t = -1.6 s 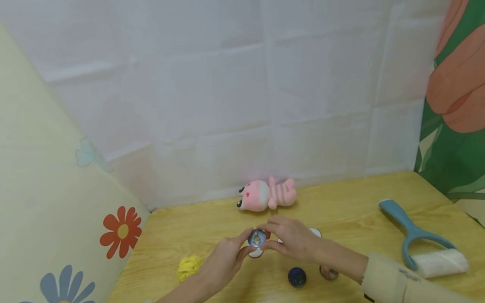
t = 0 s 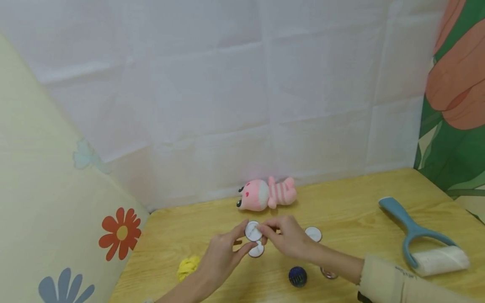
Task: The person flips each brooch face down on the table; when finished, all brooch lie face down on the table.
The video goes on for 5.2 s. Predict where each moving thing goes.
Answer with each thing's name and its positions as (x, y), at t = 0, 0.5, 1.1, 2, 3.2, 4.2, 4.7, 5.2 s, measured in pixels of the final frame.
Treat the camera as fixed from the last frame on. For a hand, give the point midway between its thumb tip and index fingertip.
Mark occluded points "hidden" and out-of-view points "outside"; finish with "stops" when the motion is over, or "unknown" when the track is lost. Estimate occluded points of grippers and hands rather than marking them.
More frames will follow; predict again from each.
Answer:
light blue picture brooch: (254, 231) (255, 233) (256, 235) (258, 257) (260, 279) hidden hidden hidden
left hand: (239, 233) (244, 234) (244, 235) (243, 258) (245, 279) (269, 269) (273, 273) (274, 275)
right hand: (243, 231) (245, 232) (241, 225) (244, 255) (245, 276) (271, 263) (276, 268) (279, 268)

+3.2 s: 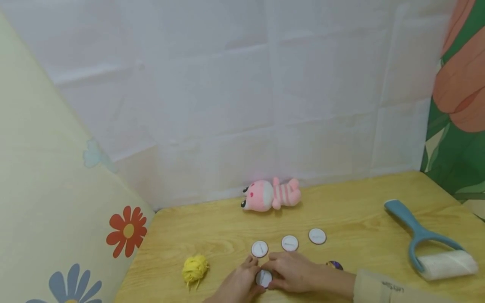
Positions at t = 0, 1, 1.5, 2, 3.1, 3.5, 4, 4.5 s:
dark blue round brooch: (302, 277) (302, 277) (302, 277) (301, 277) (301, 277) (301, 277) (300, 277) (295, 261)
left hand: (248, 278) (272, 269) (277, 274) (278, 275) (283, 278) (283, 278) (282, 275) (278, 259)
right hand: (248, 275) (275, 263) (280, 268) (282, 269) (285, 275) (285, 275) (283, 274) (279, 257)

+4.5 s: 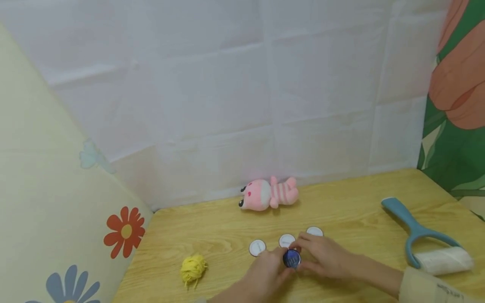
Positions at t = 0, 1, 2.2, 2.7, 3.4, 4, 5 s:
dark blue round brooch: (292, 259) (285, 220) (286, 224) (287, 230) (289, 242) (294, 267) (292, 273)
left hand: (276, 258) (269, 221) (270, 221) (273, 229) (274, 241) (279, 269) (276, 273)
right hand: (276, 256) (270, 218) (276, 224) (272, 224) (273, 240) (279, 266) (278, 272)

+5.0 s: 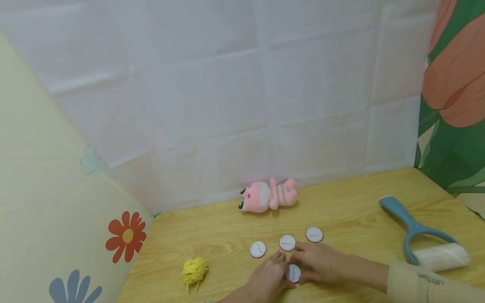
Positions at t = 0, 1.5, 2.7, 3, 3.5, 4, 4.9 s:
orange and purple round brooch: hidden (331, 267) (331, 267) (331, 267) (328, 265) (320, 253) (311, 231)
left hand: (277, 274) (308, 269) (312, 269) (312, 271) (310, 267) (303, 255) (294, 233)
right hand: (278, 272) (314, 266) (313, 267) (313, 267) (311, 263) (305, 252) (296, 231)

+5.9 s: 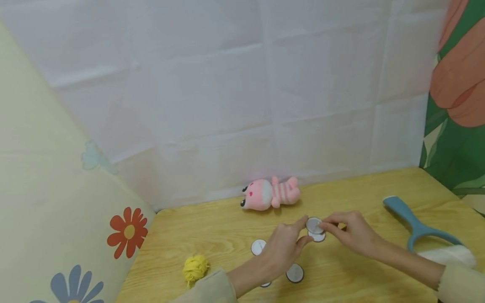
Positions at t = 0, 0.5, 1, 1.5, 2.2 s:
orange and purple round brooch: (315, 226) (316, 227) (316, 233) (316, 239) (321, 248)
left hand: (294, 227) (296, 232) (299, 235) (300, 239) (303, 250)
right hand: (302, 225) (302, 224) (302, 229) (299, 230) (304, 246)

